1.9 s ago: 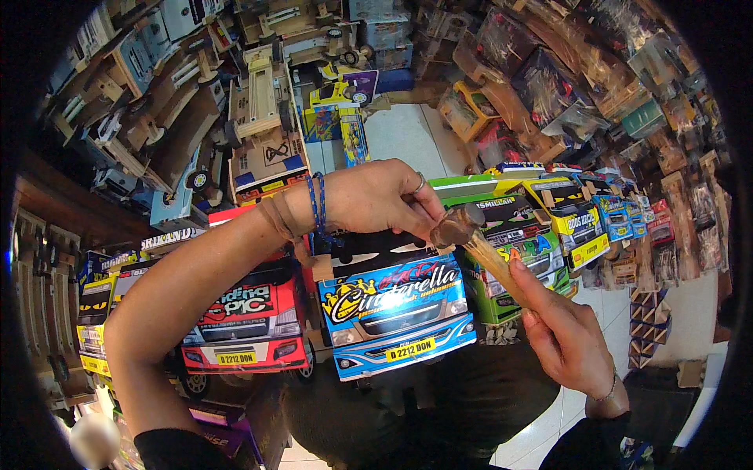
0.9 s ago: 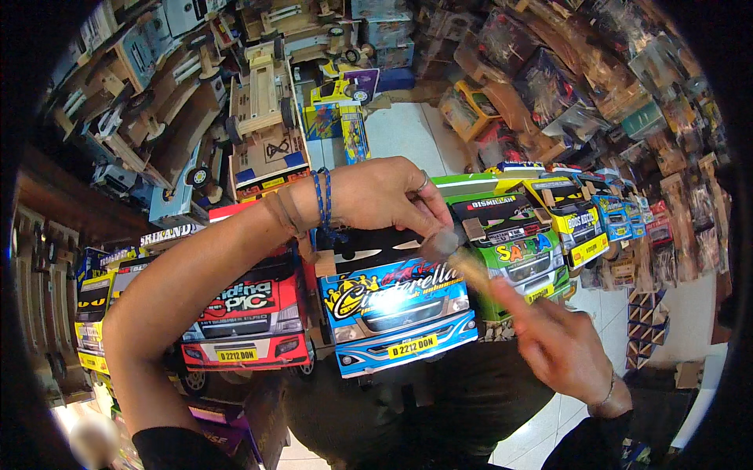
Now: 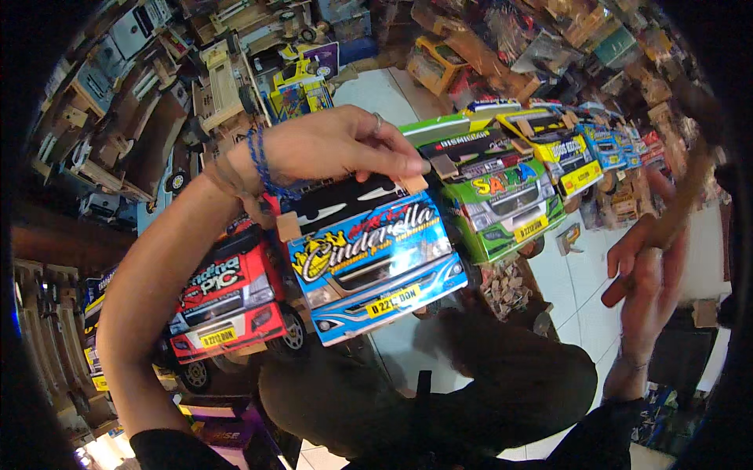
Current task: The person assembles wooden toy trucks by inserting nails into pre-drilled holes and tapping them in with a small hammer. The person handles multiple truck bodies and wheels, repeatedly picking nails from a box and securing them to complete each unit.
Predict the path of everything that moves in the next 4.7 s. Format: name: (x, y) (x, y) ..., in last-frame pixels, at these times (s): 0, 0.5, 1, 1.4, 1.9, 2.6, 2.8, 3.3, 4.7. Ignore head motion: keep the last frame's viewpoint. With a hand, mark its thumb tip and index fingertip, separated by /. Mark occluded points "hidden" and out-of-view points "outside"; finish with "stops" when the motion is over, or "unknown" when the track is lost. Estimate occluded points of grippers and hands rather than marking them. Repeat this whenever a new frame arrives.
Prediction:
small wooden-handled hammer: (685, 197) (569, 310) (547, 334) (548, 331) (553, 315) (564, 343) (576, 345) (598, 324) (483, 240)
small flat wooden piece: hidden hidden hidden hidden (525, 298) (553, 298) (567, 300) (647, 256) (250, 222)
small flat wooden piece: hidden hidden hidden hidden hidden hidden hidden (631, 272) (383, 268)
left hand: (421, 172)/(414, 171) (376, 117)/(367, 107) (480, 303)/(489, 295) (475, 298)/(481, 290) (519, 300)/(520, 286) (556, 277)/(552, 278) (576, 290)/(573, 279) (654, 275)/(649, 251) (246, 225)/(248, 210)
right hand: (639, 235)/(646, 173) (552, 308)/(554, 284) (529, 324)/(528, 313) (529, 326)/(526, 313) (538, 306)/(534, 292) (563, 294)/(554, 298) (578, 292)/(569, 295) (648, 233)/(628, 220) (400, 277)/(409, 252)

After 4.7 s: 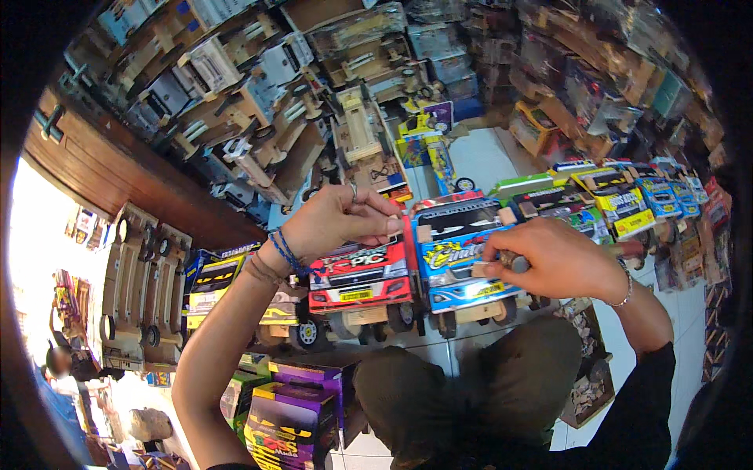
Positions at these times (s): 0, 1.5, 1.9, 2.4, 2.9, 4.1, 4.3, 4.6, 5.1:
small wooden-handled hammer: (547, 257) (586, 334) (553, 363) (558, 372) (442, 236) (426, 242) (426, 247) (553, 173) (616, 223)
left hand: (396, 226)/(395, 219) (405, 236)/(412, 228) (405, 234)/(412, 228) (406, 233)/(413, 227) (405, 232)/(415, 222) (402, 231)/(411, 226) (399, 230)/(410, 226) (402, 230)/(413, 223) (491, 276)/(504, 252)
right hand: (491, 275)/(499, 263) (626, 283)/(632, 254) (581, 351)/(544, 338) (526, 400)/(527, 367) (494, 289)/(474, 237) (495, 283)/(463, 234) (495, 284)/(468, 244) (570, 247)/(571, 192) (607, 276)/(612, 243)

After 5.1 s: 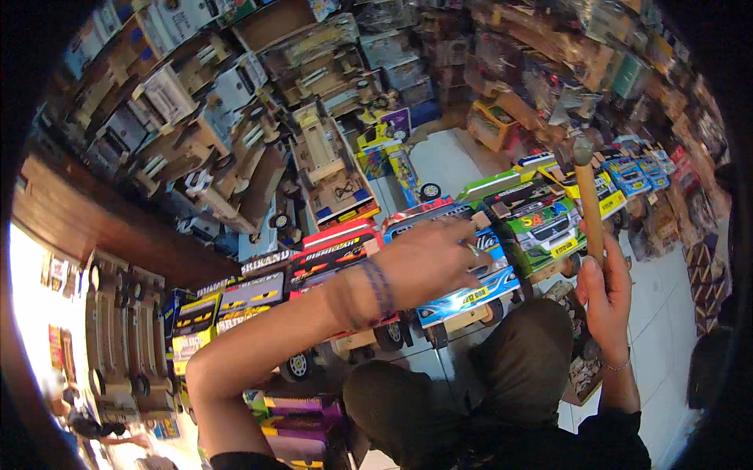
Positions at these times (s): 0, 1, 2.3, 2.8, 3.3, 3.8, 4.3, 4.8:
small wooden-handled hammer: (591, 211) (553, 202) (315, 285) (293, 293) (297, 294) (294, 299) (295, 280) (290, 286)
small flat wooden piece: hidden hidden (278, 295) (273, 297) (269, 299) (265, 301) (261, 303) (255, 304)
left hand: (474, 282)/(483, 256) (336, 264)/(347, 246) (286, 294)/(300, 281) (280, 295)/(299, 281) (277, 300)/(300, 283) (288, 299)/(298, 286) (290, 299)/(298, 287) (285, 302)/(298, 286)
right hand: (588, 263)/(588, 231) (556, 256)/(555, 218) (376, 313)/(338, 278) (359, 322)/(308, 289) (363, 322)/(319, 291) (366, 322)/(305, 288) (365, 318)/(323, 287) (360, 315)/(316, 287)

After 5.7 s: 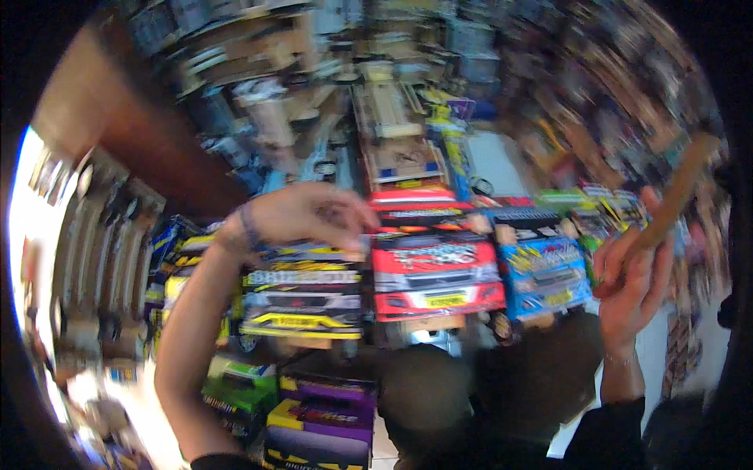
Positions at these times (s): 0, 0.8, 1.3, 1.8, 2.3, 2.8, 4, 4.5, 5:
small wooden-handled hammer: (675, 197) (581, 366) (609, 364) (625, 281) (625, 293) (642, 254) (334, 259) (334, 239) (329, 244)
small flat wooden piece: hidden hidden (599, 332) (588, 280) (276, 238) (273, 248) stops
left hand: (357, 249)/(370, 228) (333, 207)/(327, 207) (362, 164)/(356, 167) (588, 306)/(605, 259) (273, 230)/(276, 225) (271, 243)/(274, 238) stops
right hand: (639, 254)/(639, 187) (559, 343)/(562, 344) (604, 333)/(596, 339) (602, 280)/(586, 272) (668, 244)/(659, 236) (629, 283)/(632, 260) (419, 296)/(377, 253) (412, 294)/(368, 238) (409, 290)/(367, 236)

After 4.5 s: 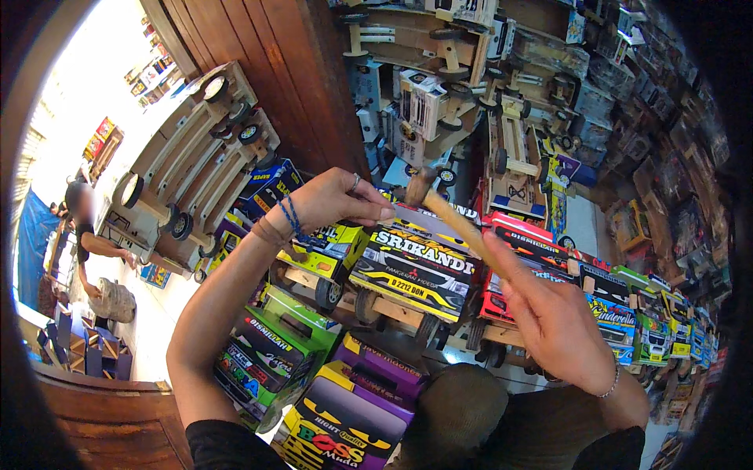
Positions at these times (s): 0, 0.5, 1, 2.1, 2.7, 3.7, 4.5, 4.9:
small wooden-handled hammer: (462, 227) (455, 230) (456, 229) (590, 457) (590, 447) (656, 399) (634, 432) (576, 436)
small flat wooden piece: hidden hidden hidden hidden hidden (647, 386) (517, 213) (326, 229)
left hand: (386, 216)/(387, 213) (386, 214)/(387, 212) (384, 212)/(386, 211) (321, 188)/(337, 175) (324, 178)/(332, 170) (651, 395)/(665, 385) (517, 230)/(511, 203) (328, 224)/(330, 215)
right hand: (506, 300)/(493, 236) (504, 295)/(491, 235) (527, 283)/(510, 234) (591, 428)/(589, 431) (581, 421)/(585, 420) (647, 398)/(634, 392) (675, 402)/(674, 389) (620, 406)/(598, 422)

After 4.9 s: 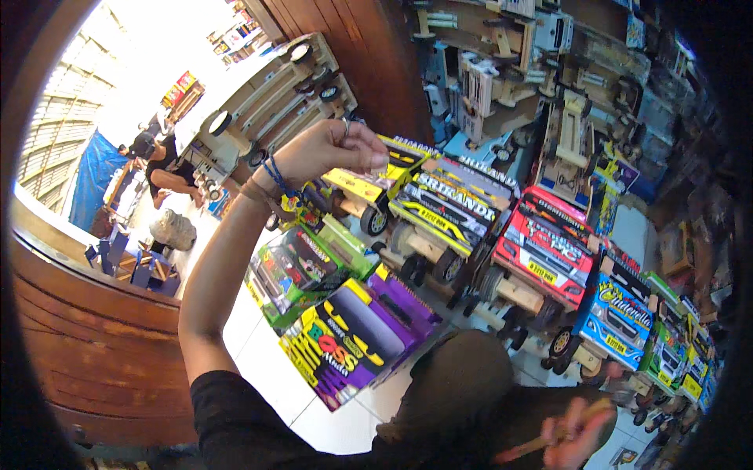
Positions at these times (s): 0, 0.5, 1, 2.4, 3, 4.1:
small wooden-handled hammer: (562, 431) (519, 416) (560, 299) (415, 161) (411, 162) (411, 138)
small flat wooden piece: (379, 163) (406, 162) (415, 166) hidden hidden (424, 167)
left hand: (380, 159)/(385, 155) (406, 159)/(408, 161) (416, 162)/(423, 161) (402, 161)/(425, 158) stops
right hand: (614, 413)/(588, 425) (484, 435)/(495, 406) (546, 341)/(549, 314) (449, 193)/(433, 157) (449, 195)/(428, 159) (447, 182)/(428, 144)

